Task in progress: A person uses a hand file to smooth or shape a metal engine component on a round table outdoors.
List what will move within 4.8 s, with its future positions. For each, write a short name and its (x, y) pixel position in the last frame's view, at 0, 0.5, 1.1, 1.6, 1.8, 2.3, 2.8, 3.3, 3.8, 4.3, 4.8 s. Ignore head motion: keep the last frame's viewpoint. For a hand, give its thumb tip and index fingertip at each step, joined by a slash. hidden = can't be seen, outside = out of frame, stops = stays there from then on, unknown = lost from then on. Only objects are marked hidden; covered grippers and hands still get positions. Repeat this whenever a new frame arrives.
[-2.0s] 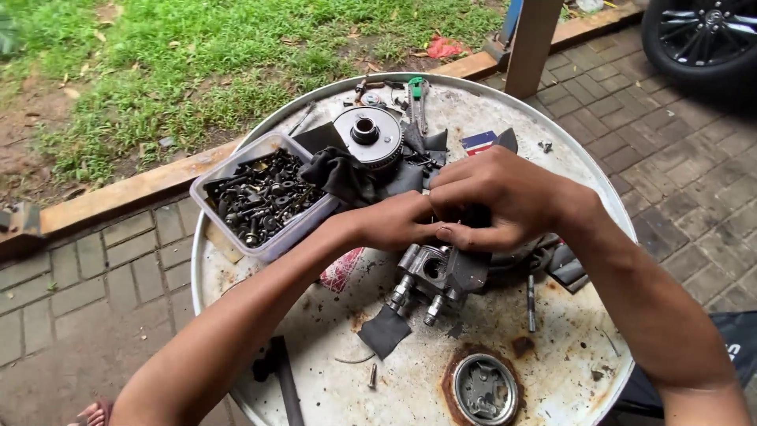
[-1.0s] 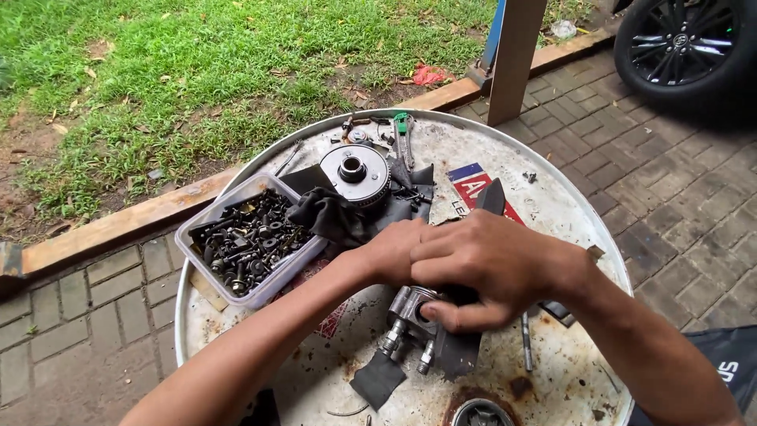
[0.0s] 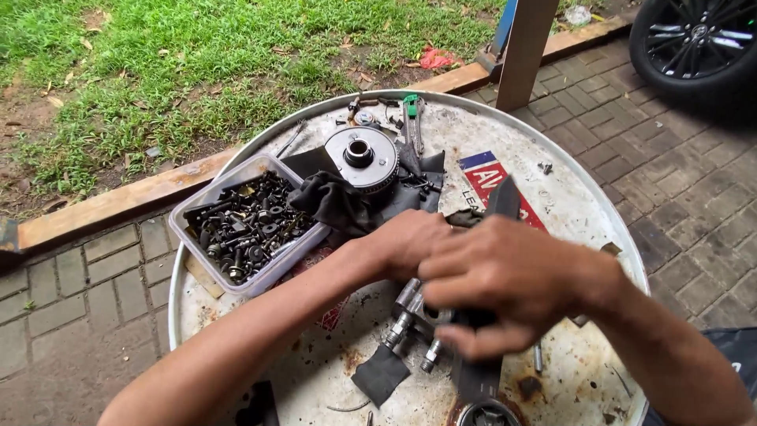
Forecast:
long dark gray abrasive block: (488, 296) (493, 270) (489, 331) (483, 328) (489, 279) (491, 285) (486, 289) (485, 299) (483, 313) (482, 314) (487, 291)
left hand: (446, 255)/(429, 258) (449, 264)/(444, 249) (446, 259)/(471, 235) (451, 262)/(459, 249) (456, 262)/(436, 251) (453, 264)/(430, 255) (452, 262)/(433, 254) (437, 256)/(470, 232) (453, 262)/(460, 246) (443, 258)/(464, 240) (451, 264)/(426, 254)
right hand: (440, 329)/(465, 314) (439, 296)/(465, 280) (434, 365)/(463, 343) (432, 363)/(455, 341) (442, 303)/(417, 286) (439, 322)/(468, 296) (453, 371)/(476, 295) (457, 404)/(476, 314) (457, 425)/(477, 333) (453, 419)/(474, 335) (454, 374)/(479, 302)

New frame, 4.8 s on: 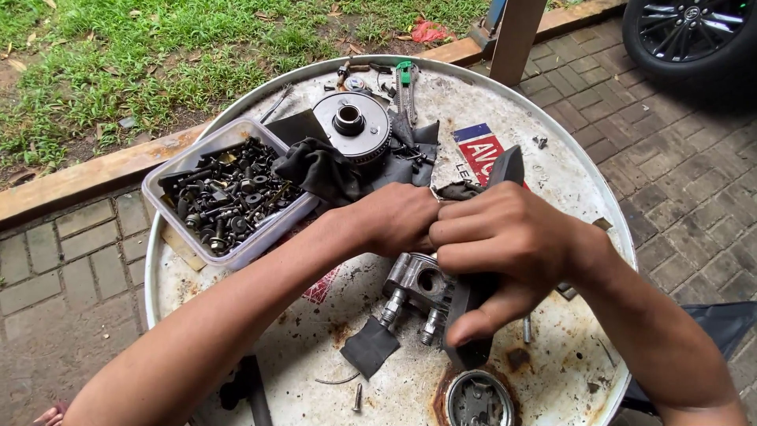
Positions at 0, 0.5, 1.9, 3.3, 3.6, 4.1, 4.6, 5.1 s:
long dark gray abrasive block: (485, 260) (482, 285) (488, 288) (493, 277) (493, 296) (496, 282) (497, 265) (495, 269)
left hand: (443, 238)/(418, 228) (443, 237)/(449, 223) (444, 238)/(447, 222) (428, 230)/(435, 225) (432, 227)/(453, 215) (423, 228)/(462, 200) (440, 241)/(412, 231) (433, 234)/(414, 231)
right hand: (450, 344)/(476, 272) (450, 389)/(477, 309) (448, 384)/(475, 308) (452, 335)/(469, 287) (458, 381)/(471, 313) (463, 369)/(482, 295) (460, 330)/(469, 275) (455, 339)/(469, 282)

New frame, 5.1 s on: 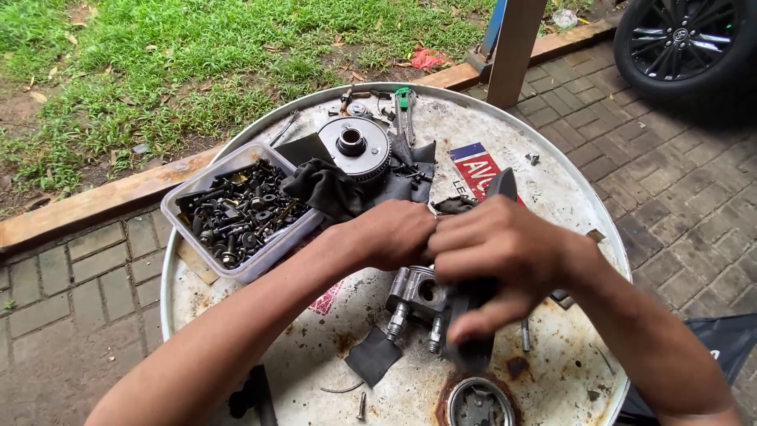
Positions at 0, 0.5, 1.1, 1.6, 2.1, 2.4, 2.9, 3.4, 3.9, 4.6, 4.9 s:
long dark gray abrasive block: (484, 272) (482, 290) (486, 266) (487, 260) (485, 276) (488, 279) (491, 267) (492, 263) (490, 270) (487, 288) (486, 286)
left hand: (431, 247)/(414, 245) (434, 246)/(447, 231) (435, 251)/(410, 244) (442, 253)/(413, 244) (423, 243)/(420, 240) (432, 244)/(452, 224) (446, 250)/(426, 239) (450, 250)/(423, 240) (441, 248)/(422, 239) (437, 247)/(450, 224) (434, 246)/(452, 220)
right hand: (448, 337)/(461, 287) (449, 369)/(464, 307) (452, 330)/(467, 277) (450, 320)/(459, 272) (450, 348)/(463, 292) (457, 352)/(469, 293) (459, 327)/(455, 280) (454, 318)/(450, 273) (456, 338)/(452, 283) (455, 368)/(457, 307) (453, 373)/(456, 308)

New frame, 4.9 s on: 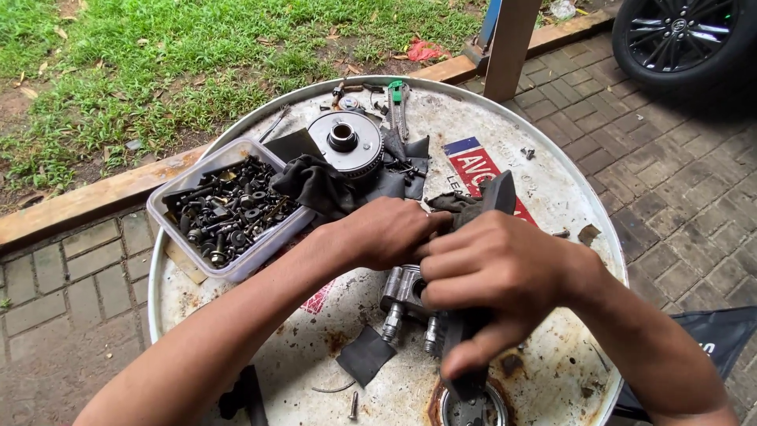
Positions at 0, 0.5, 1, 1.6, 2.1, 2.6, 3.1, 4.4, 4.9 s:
long dark gray abrasive block: (478, 288) (483, 297) (484, 286) (483, 265) (486, 266) (479, 278) (482, 282) (481, 277) (482, 294)
left hand: (428, 243)/(446, 217) (451, 244)/(440, 229) (442, 247)/(444, 223) (439, 249)/(423, 238) (446, 247)/(429, 232) (439, 243)/(445, 221) (442, 248)/(442, 222) (430, 243)/(427, 233) (445, 249)/(437, 229)
right hand: (443, 377)/(447, 309) (447, 398)/(466, 322) (447, 378)/(446, 310) (446, 341)/(440, 282) (448, 343)/(443, 281) (447, 358)/(444, 295) (447, 374)/(450, 307) (445, 347)/(441, 295) (450, 394)/(454, 322)

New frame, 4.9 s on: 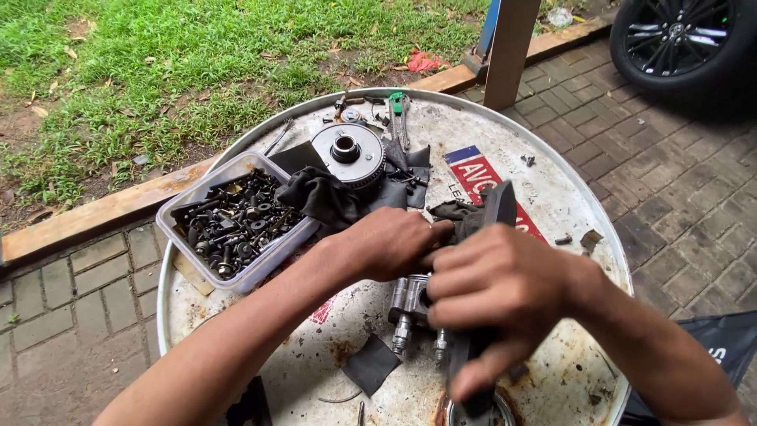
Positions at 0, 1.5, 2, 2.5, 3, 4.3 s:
long dark gray abrasive block: (484, 301) (486, 279) (486, 271) (484, 292) (487, 303) (489, 295)
left hand: (448, 257)/(439, 237) (446, 253)/(434, 238) (435, 251)/(409, 253) (432, 252)/(415, 255) (432, 250)/(437, 253) (433, 248)/(416, 254)
right hand: (455, 400)/(457, 329) (452, 344)/(445, 292) (451, 325)/(447, 283) (453, 363)/(444, 308) (454, 386)/(446, 324) (452, 362)/(447, 311)

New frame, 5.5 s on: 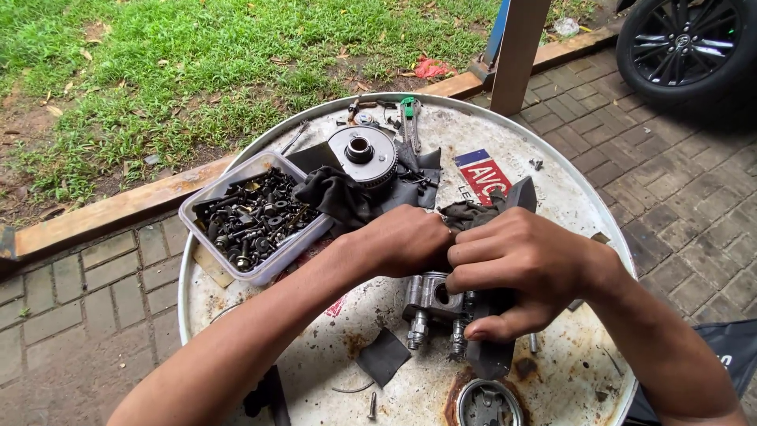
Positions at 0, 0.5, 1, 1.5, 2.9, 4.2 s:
long dark gray abrasive block: (503, 279) (503, 280) (505, 276) (506, 285) (500, 291) (499, 253)
left hand: (446, 252)/(425, 254) (448, 253)/(427, 254) (450, 254)/(429, 252) (445, 249)/(435, 249) (466, 259)/(452, 262) (463, 257)/(443, 258)
right hand: (468, 332)/(459, 295) (468, 333)/(461, 296) (467, 328)/(462, 291) (466, 357)/(465, 307) (467, 348)/(467, 307) (465, 282)/(463, 266)

